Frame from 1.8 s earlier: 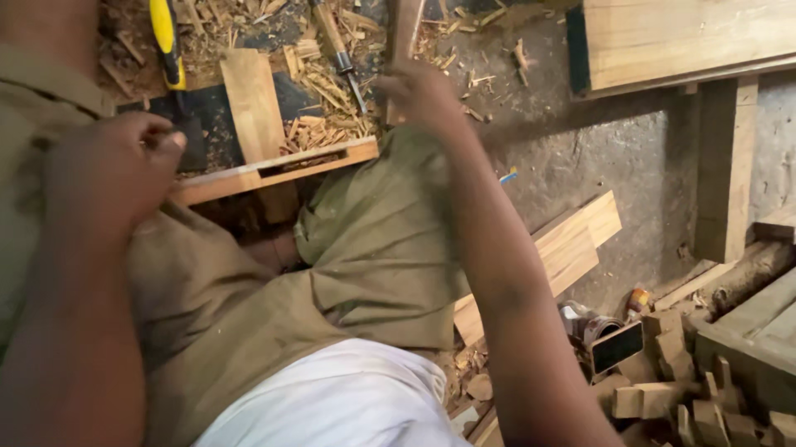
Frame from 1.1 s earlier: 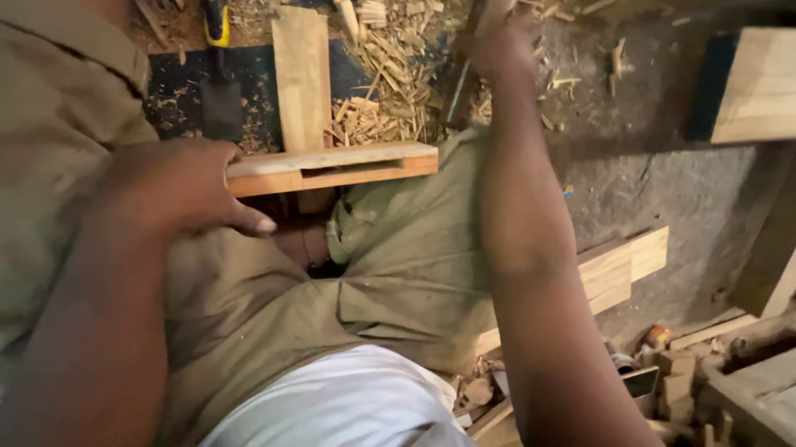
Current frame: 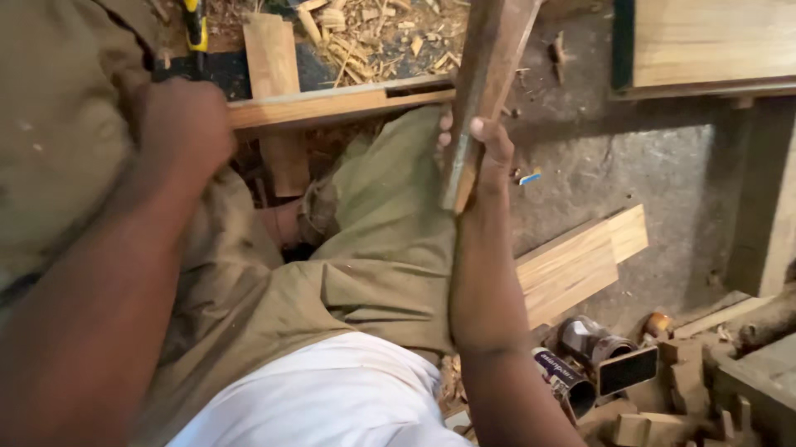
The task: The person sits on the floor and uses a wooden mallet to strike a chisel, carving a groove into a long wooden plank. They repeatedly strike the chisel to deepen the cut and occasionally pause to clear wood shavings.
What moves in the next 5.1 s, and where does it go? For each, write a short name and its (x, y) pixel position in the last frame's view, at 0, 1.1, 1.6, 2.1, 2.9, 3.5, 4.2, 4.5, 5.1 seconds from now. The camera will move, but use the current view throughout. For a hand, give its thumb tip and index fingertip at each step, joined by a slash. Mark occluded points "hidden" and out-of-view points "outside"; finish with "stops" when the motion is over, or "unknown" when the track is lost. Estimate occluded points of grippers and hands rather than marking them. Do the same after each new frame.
wooden mallet: (488, 75) (426, 63) (401, 16) (389, 33) (386, 66) (384, 78) (380, 75) (386, 77) (396, 72)
wooden-handled chisel: (379, 43) (379, 43) (276, 6) (302, 22) (357, 57) (375, 63) (366, 62) (369, 63) (354, 57)
long wooden plank with mortise slots: (305, 109) (364, 128) (424, 64) stops
left hand: (228, 133)/(223, 126) (262, 142)/(266, 140) (275, 18)/(241, 17) (312, 7)/outside (340, 79)/(333, 56) (358, 68)/(359, 70) (350, 65)/(352, 69) (356, 69)/(356, 77) (353, 66)/(346, 57)
right hand: (483, 128)/(461, 102) (424, 146)/(421, 108) (403, 131)/(422, 69) (398, 129)/(411, 73) (406, 116)/(402, 80) (405, 111)/(399, 75) (403, 106)/(395, 76) (408, 110)/(399, 74) (404, 124)/(429, 70)

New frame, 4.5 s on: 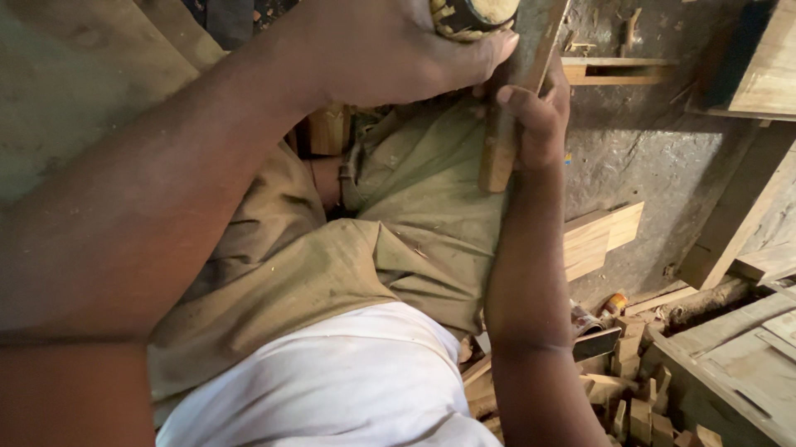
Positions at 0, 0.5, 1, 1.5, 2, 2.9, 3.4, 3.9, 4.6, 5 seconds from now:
wooden mallet: (527, 62) (542, 56) (590, 86) (547, 161) (540, 149) outside outside (755, 83) outside (680, 42)
wooden-handled chisel: (475, 15) (462, 11) (441, 65) (440, 3) outside (435, 63) (425, 72) (422, 70) (409, 72) (418, 85)
left hand: (504, 48)/(489, 52) (496, 38)/(485, 20) (473, 98)/(490, 31) (471, 55)/(463, 14) (471, 36)/(453, 8) (466, 91)/(435, 76) (460, 105)/(434, 87) (449, 100)/(428, 87) (441, 105)/(422, 90) (433, 113)/(426, 86)
right hand: (510, 95)/(506, 39) (499, 109)/(549, 47) (591, 190)/(660, 137) (505, 255)/(523, 230) (505, 248)/(522, 216) (633, 217)/(688, 153) (618, 202)/(684, 159) (597, 218)/(694, 131) (725, 326)/outside (588, 216)/(667, 145)

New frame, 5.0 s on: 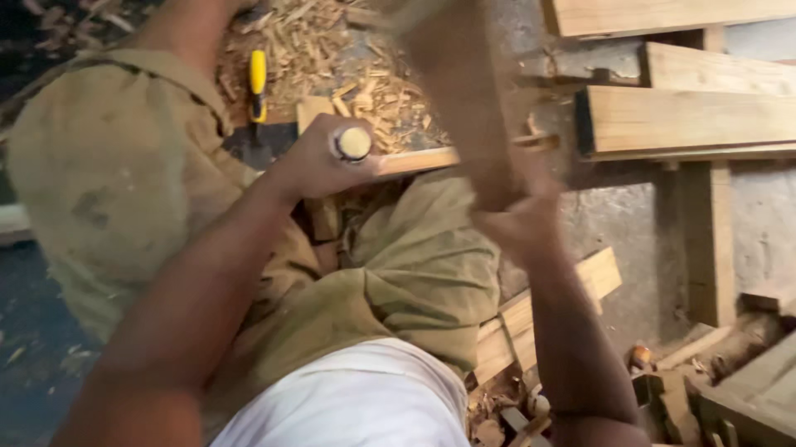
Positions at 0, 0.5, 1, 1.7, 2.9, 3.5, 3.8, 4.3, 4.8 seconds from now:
wooden mallet: (466, 93) (394, 102) (388, 114) (446, 168) (462, 198) (458, 203) (477, 195) (428, 161) (439, 142)
wooden-handled chisel: (352, 145) (338, 130) (342, 138) (347, 154) (385, 121) (384, 131) (377, 146) (373, 152) (370, 156)
left hand: (373, 168)/(366, 156) (371, 157)/(368, 143) (372, 164)/(365, 157) (373, 171)/(365, 158) (415, 143)/(389, 139) (410, 151)/(389, 145) (397, 167)/(383, 157) (390, 189)/(389, 161) (385, 184)/(383, 170)
right hand: (476, 193)/(490, 139) (472, 196)/(483, 144) (472, 190)/(486, 156) (473, 265)/(484, 224) (462, 287)/(466, 267) (462, 289)/(464, 269) (467, 285)/(474, 266) (483, 215)/(503, 180) (475, 217)/(496, 178)

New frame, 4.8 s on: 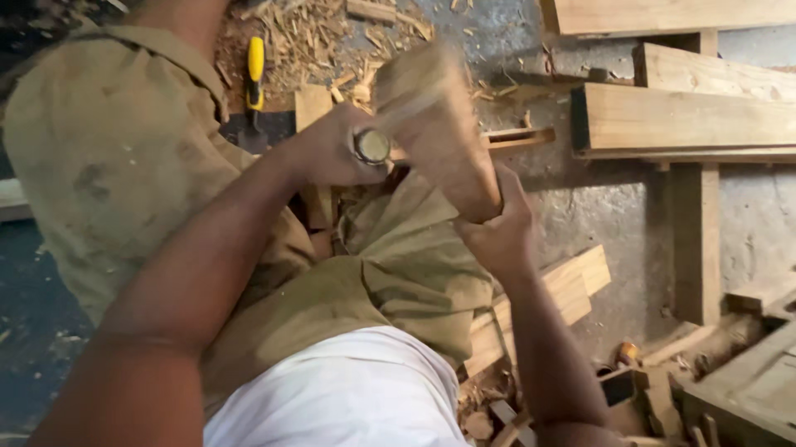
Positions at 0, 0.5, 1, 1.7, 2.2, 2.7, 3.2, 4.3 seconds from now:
wooden mallet: (438, 134) (427, 114) (411, 110) (521, 98) (468, 93) (421, 92) (477, 93) (483, 206)
wooden-handled chisel: (371, 147) (367, 140) (357, 135) (355, 125) (345, 128) (349, 123) (345, 130) (338, 74)
left hand: (385, 174)/(383, 160) (382, 166)/(380, 156) (376, 159)/(377, 137) (374, 155)/(371, 138) (372, 156)/(365, 144) (368, 154)/(364, 145) (367, 155)/(362, 148) (381, 99)/(356, 96)
right hand: (471, 208)/(492, 171) (472, 200)/(494, 157) (469, 192)/(487, 156) (487, 193)/(505, 141) (474, 171)/(488, 142) (472, 189)/(487, 152) (478, 170)/(493, 144) (471, 287)/(474, 275)

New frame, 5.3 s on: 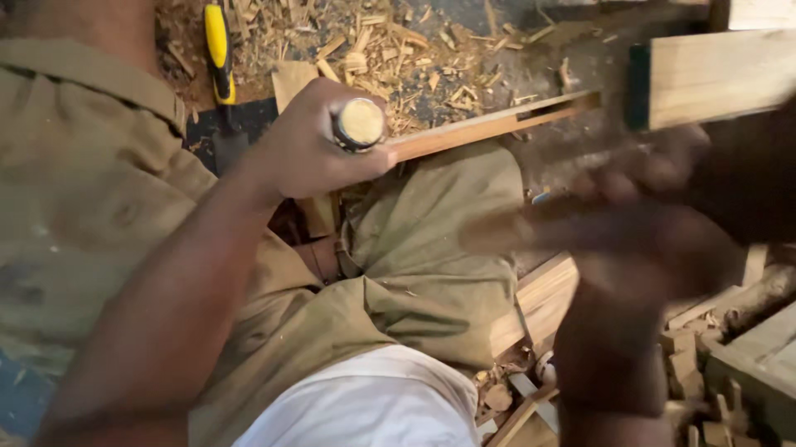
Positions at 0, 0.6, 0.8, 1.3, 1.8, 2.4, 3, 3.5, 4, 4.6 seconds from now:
wooden mallet: (696, 199) (409, 105) (653, 111) (709, 175) (684, 144) (443, 118) (477, 200) (486, 191) (489, 188) (498, 193)
wooden-handled chisel: (357, 125) (339, 147) (348, 135) (345, 137) (344, 150) (339, 146) (315, 192) (281, 215) (239, 77) (349, 122)
left hand: (394, 162)/(369, 151) (382, 161)/(374, 136) (380, 171)/(367, 159) (373, 173)/(363, 159) (372, 178)/(360, 158) (370, 179)/(356, 166) (354, 207)/(342, 191) (336, 213)/(317, 201) (357, 109)/(319, 108) (397, 148)/(371, 149)
right hand: (564, 226)/(584, 190) (509, 184)/(540, 133) (514, 206)/(551, 145) (516, 201)/(545, 163) (498, 213)/(555, 146) (491, 224)/(512, 170) (475, 288)/(488, 250) (480, 279)/(486, 245) (483, 278)/(490, 244) (484, 284)/(497, 253)

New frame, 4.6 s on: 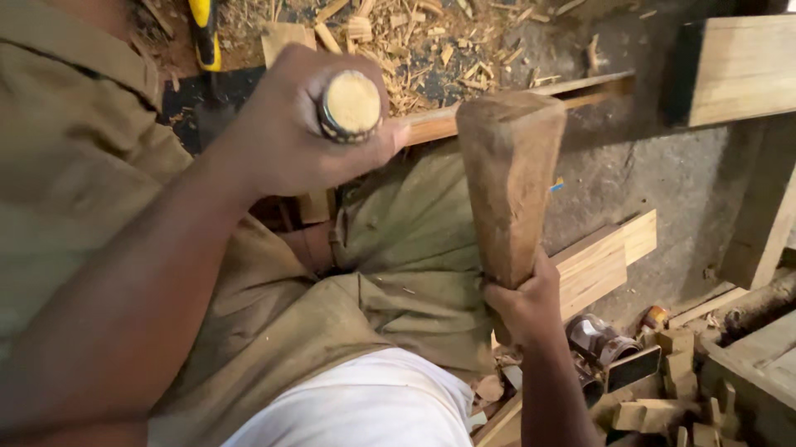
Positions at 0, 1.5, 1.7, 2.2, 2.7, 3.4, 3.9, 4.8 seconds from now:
wooden mallet: (510, 186) (442, 133) (777, 234) (406, 161) (530, 227) (526, 213) (523, 220) (529, 211)
wooden-handled chisel: (348, 107) (347, 166) (358, 150) (387, 143) (412, 137) (426, 123) (433, 125) (419, 140)
left hand: (401, 140)/(372, 139) (377, 197)/(370, 177) (379, 187)/(370, 171) (369, 192)/(362, 174) (404, 175)/(402, 149) (428, 158)/(430, 129) (428, 148)/(437, 123) (438, 182)/(424, 164)
right hand: (487, 283)/(504, 251) (504, 238)/(544, 192) (507, 238)/(552, 210) (504, 230)/(552, 187) (491, 318)/(504, 285) (492, 298)/(504, 267) stops

